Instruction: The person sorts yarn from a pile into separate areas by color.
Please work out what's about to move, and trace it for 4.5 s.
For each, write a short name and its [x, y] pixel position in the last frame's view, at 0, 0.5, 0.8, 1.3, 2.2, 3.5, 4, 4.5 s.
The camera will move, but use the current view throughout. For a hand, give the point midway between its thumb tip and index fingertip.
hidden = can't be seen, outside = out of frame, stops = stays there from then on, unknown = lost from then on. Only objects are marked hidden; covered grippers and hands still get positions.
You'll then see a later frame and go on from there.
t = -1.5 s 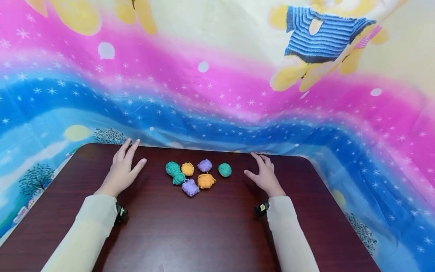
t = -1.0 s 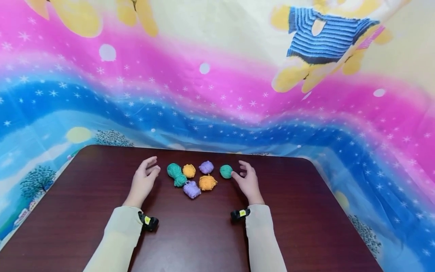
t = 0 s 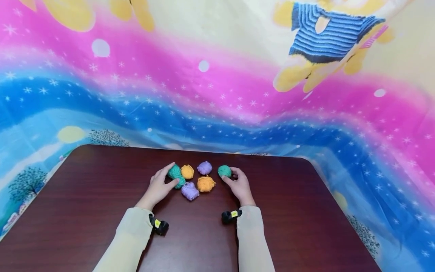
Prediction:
lumpy green yarn bundle: [177, 175] [175, 176] [175, 176] [174, 177] [169, 176] [155, 161] [142, 157] [141, 161]
round green yarn ball: [224, 172] [224, 172] [224, 172] [223, 172] [224, 174] [211, 166] [195, 165] hidden
left hand: [177, 171] [176, 174] [175, 172] [175, 172] [168, 174] [152, 160] [138, 155] [137, 158]
right hand: [228, 173] [227, 173] [227, 173] [227, 174] [227, 174] [214, 166] [199, 165] [186, 173]

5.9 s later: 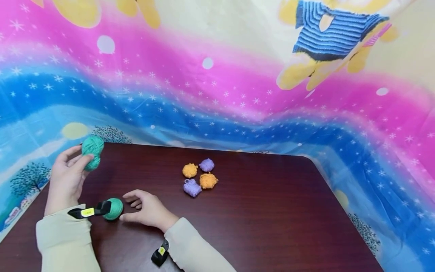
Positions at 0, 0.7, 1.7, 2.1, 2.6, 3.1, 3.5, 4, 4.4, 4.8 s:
lumpy green yarn bundle: [92, 150] [91, 152] [114, 166] [117, 170] [115, 174] stops
round green yarn ball: [113, 209] [114, 208] [136, 174] [130, 176] stops
left hand: [89, 149] [87, 151] [108, 164] [112, 167] [109, 165] [112, 155] [120, 152] [139, 153] [166, 162] [176, 170]
right hand: [122, 209] [112, 210] [137, 174] [130, 176] [133, 175] [134, 177] [146, 176] [177, 169] [206, 165] [215, 169]

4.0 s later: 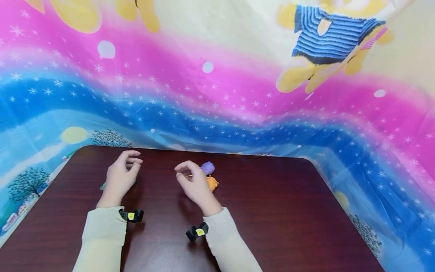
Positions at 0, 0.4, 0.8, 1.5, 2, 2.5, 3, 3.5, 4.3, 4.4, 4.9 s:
small orange yarn ball: [190, 174] [190, 174] [190, 174] [190, 174] [191, 173] [190, 174] [189, 174] [181, 175] [167, 185] [165, 186] [151, 194]
larger orange yarn ball: [212, 184] [212, 184] [212, 184] [212, 184] [209, 183] [210, 182] [211, 183] [210, 180] [192, 183] [188, 185] [176, 192]
left hand: [139, 157] [167, 166] [176, 173] [186, 173] [192, 172] [191, 174] [189, 174] [182, 176] [167, 187] [166, 188] [151, 195]
right hand: [178, 172] [206, 168] [215, 172] [212, 183] [209, 184] [210, 184] [211, 185] [211, 182] [192, 185] [189, 187] [176, 194]

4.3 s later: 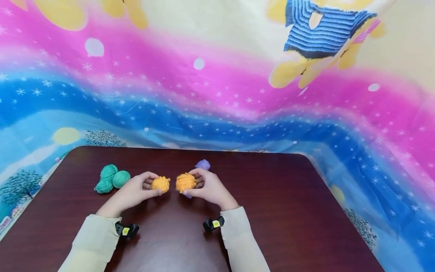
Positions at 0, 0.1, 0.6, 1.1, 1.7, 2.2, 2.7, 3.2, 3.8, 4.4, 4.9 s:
small orange yarn ball: [160, 184] [159, 185] [144, 193] [136, 202] [131, 206] stops
larger orange yarn ball: [186, 182] [182, 184] [170, 191] [159, 202] [154, 207] [153, 209] [149, 210] stops
left hand: [162, 186] [160, 188] [145, 194] [136, 204] [131, 207] [129, 206] [129, 200] [132, 185] [147, 177] [173, 182] [189, 184]
right hand: [187, 184] [183, 185] [170, 193] [161, 205] [156, 209] [155, 209] [156, 210] [162, 202] [186, 177] [210, 168] [213, 171]

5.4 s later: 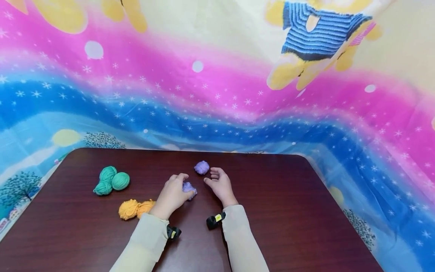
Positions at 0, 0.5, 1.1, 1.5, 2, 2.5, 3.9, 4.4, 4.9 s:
purple yarn bundle with loop: [190, 190] [190, 189] [190, 191] [191, 192] [189, 191] [190, 192] [203, 170] stops
small purple yarn ball: [202, 168] [202, 168] [201, 166] [202, 164] [202, 165] [204, 170] [224, 167] [220, 169] [219, 169]
left hand: [192, 185] [190, 190] [191, 192] [190, 192] [190, 192] [191, 192] [205, 169] [207, 170] [203, 167]
right hand: [209, 174] [209, 173] [205, 170] [204, 167] [203, 165] [205, 171] [225, 167] [222, 170] [222, 170]

